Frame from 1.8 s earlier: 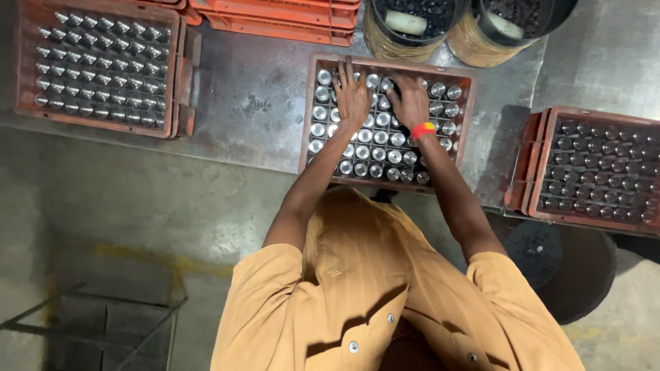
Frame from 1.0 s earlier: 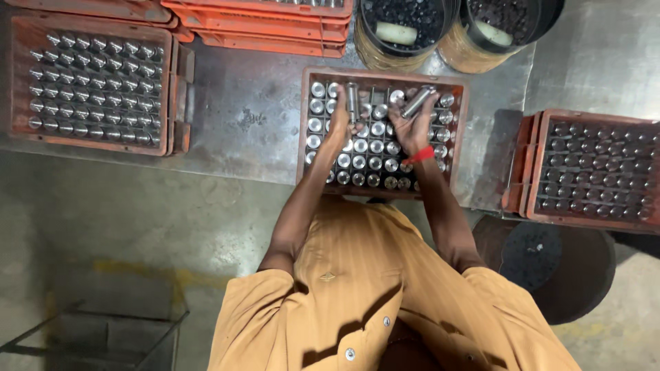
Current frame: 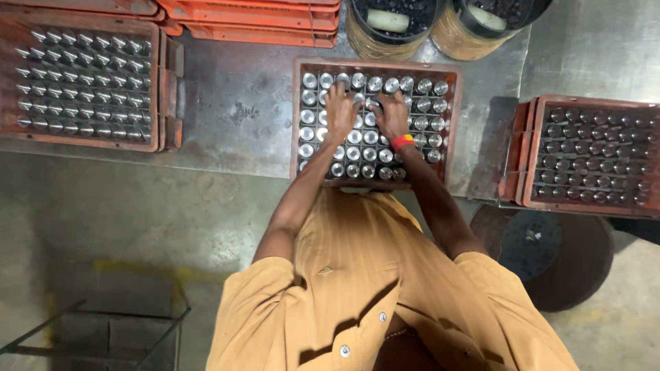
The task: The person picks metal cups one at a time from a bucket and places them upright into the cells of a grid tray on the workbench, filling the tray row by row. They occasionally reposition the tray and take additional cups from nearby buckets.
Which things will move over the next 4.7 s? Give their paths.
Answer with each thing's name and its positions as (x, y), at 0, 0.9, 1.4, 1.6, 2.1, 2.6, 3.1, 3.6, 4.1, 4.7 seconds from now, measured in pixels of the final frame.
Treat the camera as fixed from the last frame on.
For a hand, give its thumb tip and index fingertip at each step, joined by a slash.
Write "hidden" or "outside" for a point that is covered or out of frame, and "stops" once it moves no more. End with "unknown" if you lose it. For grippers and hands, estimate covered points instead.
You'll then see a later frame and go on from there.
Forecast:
steel cylinder: (356, 121) (356, 121) (349, 121) (342, 127) (356, 120) stops
steel cylinder: (370, 120) (370, 120) (398, 122) (390, 140) (373, 120) stops
steel cylinder: (370, 137) (370, 137) (370, 137) (370, 137) (370, 137) (400, 140) (371, 137) stops
steel cylinder: (369, 155) (369, 155) (369, 155) (369, 155) (369, 155) (369, 155) (369, 155) (388, 155) (368, 157) (368, 157)
left hand: (367, 98)/(356, 89) (352, 124)/(348, 113) (349, 112)/(341, 110) (351, 115)/(354, 115) (355, 142)/(346, 127) (355, 133)/(346, 129) (350, 149)/(351, 141) (345, 145)/(340, 139) (343, 161)/(355, 147) (356, 175)/(350, 166)
right hand: (365, 102)/(372, 96) (372, 125)/(374, 115) (406, 109)/(405, 105) (377, 133)/(382, 123) (369, 143)/(371, 132) (391, 136)/(391, 129) (373, 154)/(372, 145) (398, 149)/(396, 143) (367, 176)/(370, 155) (377, 178)/(376, 170)

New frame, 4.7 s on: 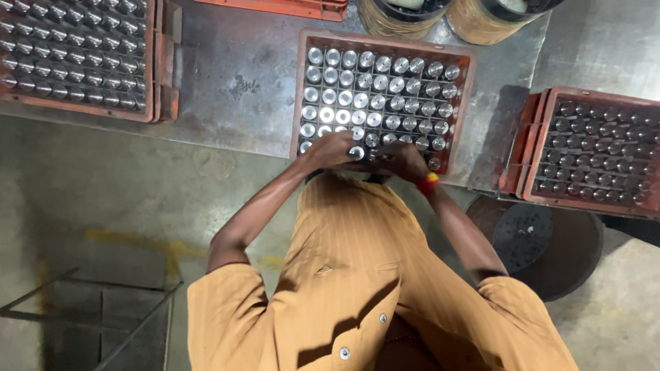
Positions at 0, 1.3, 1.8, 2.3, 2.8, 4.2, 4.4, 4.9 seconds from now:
steel cylinder: (332, 57) (332, 57) (323, 76) (338, 52) stops
steel cylinder: (349, 59) (349, 59) (384, 61) (360, 58) stops
left hand: (357, 158)/(351, 149) (351, 52)/(346, 28) (320, 44)/(335, 56) (334, 48)/(341, 31) (318, 84)/(297, 66) (325, 79)/(294, 67) (325, 81)/(295, 65) (347, 67)/(335, 48)
right hand: (378, 163)/(377, 154) (343, 54)/(350, 38) (370, 48)/(375, 35) (353, 50)/(357, 43) (353, 47)/(348, 43) (342, 51)/(358, 49) (343, 49)/(356, 44) (342, 52)/(349, 38)

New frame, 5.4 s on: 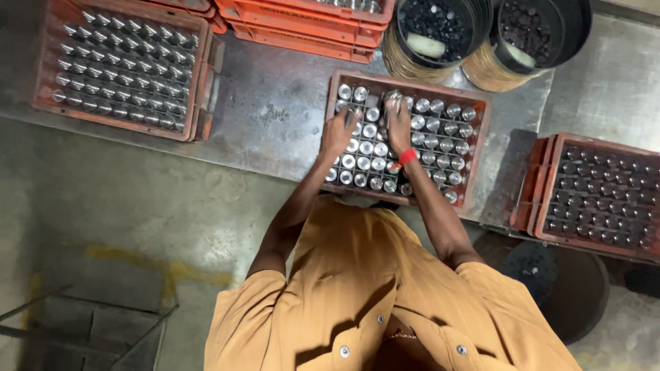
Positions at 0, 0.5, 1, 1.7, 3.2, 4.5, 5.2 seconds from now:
steel cylinder: (392, 106) (376, 97) stops
steel cylinder: (371, 115) (371, 115) (402, 119) (375, 114) stops
steel cylinder: hidden hidden hidden hidden (400, 147) (370, 148) (370, 148)
steel cylinder: hidden (363, 163) (363, 163) (363, 163) (363, 163) (391, 161) (366, 165)
left hand: (363, 110)/(353, 101) (360, 132)/(352, 117) (354, 118)/(348, 114) (354, 145)/(348, 136) (337, 129)/(334, 128) (349, 155)/(349, 156) (359, 168)/(370, 151)
right hand: (388, 93)/(387, 93) (367, 115)/(372, 106) (402, 102)/(399, 101) (360, 129)/(368, 124) (402, 140)/(401, 135) (398, 154)/(393, 152) (366, 184)/(367, 177)

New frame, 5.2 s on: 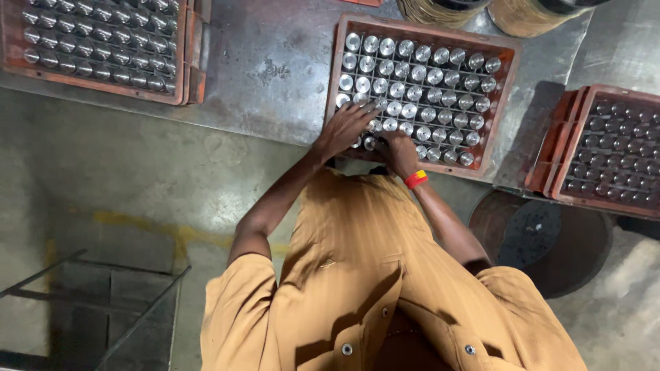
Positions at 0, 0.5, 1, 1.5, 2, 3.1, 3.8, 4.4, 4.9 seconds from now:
steel cylinder: (369, 142) (371, 141) (384, 140) (381, 139) (371, 144) hidden hidden hidden hidden
steel cylinder: hidden hidden (354, 41) (354, 41) (354, 41) (346, 64) (356, 38) stops
steel cylinder: hidden hidden hidden hidden hidden (397, 23) (372, 43) stops
left hand: (367, 127)/(379, 108) (355, 131)/(371, 120) (361, 137)/(355, 126) (348, 149)/(358, 130) (352, 95)/(348, 85) (346, 50)/(342, 41) (344, 101)/(344, 92) (347, 95)/(341, 84) (356, 116)/(345, 95)
right hand: (375, 144)/(375, 137) (372, 146)/(372, 135) (391, 142)/(389, 132) (383, 149)/(383, 131) (366, 76)/(367, 64) outside (358, 64)/(360, 56) (350, 77)/(351, 66) (358, 91)/(363, 73)

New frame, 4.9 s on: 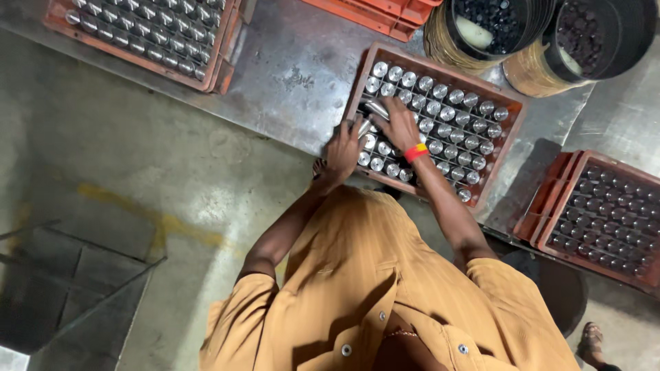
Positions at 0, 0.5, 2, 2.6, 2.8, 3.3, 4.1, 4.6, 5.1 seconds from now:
steel cylinder: (362, 129) (328, 125) (349, 108) (364, 105) (365, 108) hidden hidden hidden hidden
black bucket of dark caps: (585, 39) (585, 39) (585, 39) (585, 39) (585, 39) (585, 39) (599, 54) (564, 82) (564, 82)
left hand: (366, 138)/(359, 118) (336, 127)/(336, 117) (363, 126)/(367, 104) (358, 110)/(368, 97) (358, 118)/(375, 104) (359, 99)/(338, 79) (326, 94)/(312, 102) (324, 94)/(310, 105) (329, 89)/(316, 99)
right hand: (373, 116)/(380, 100) (359, 139)/(362, 131) (361, 161)/(361, 153) (360, 163)/(358, 150) (368, 151)/(365, 144) (445, 140)/(450, 134) (530, 77)/(534, 72) (495, 57)/(519, 37) (559, 39)/(546, 36)

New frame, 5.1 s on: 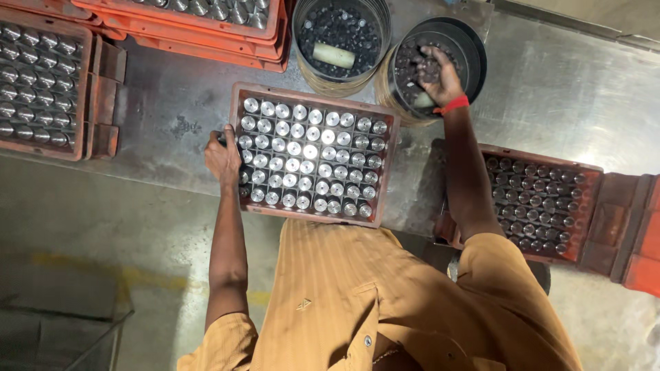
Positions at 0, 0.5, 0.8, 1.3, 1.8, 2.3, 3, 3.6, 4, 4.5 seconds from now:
handful of small dark caps: (429, 72) (417, 93) (334, 162) (284, 185) (239, 184) (240, 193) (247, 190) (263, 184) (246, 183) (261, 175)
left hand: (229, 124)/(222, 135) (237, 124)/(231, 131) (251, 146)/(250, 140) (283, 162)/(297, 161) (227, 172)/(240, 170) (227, 177)/(243, 173) (238, 173)/(253, 176) (265, 167)/(269, 161) (242, 161)/(251, 167) (257, 154)/(263, 151)
right hand: (430, 39)/(418, 38) (434, 60)/(423, 66) (346, 137)/(339, 145) (274, 176)/(273, 172) (280, 181)/(283, 170) (272, 185)/(270, 180) (278, 174)/(277, 168) (270, 181)/(262, 168) (266, 148)/(269, 143) (262, 169)/(259, 157)

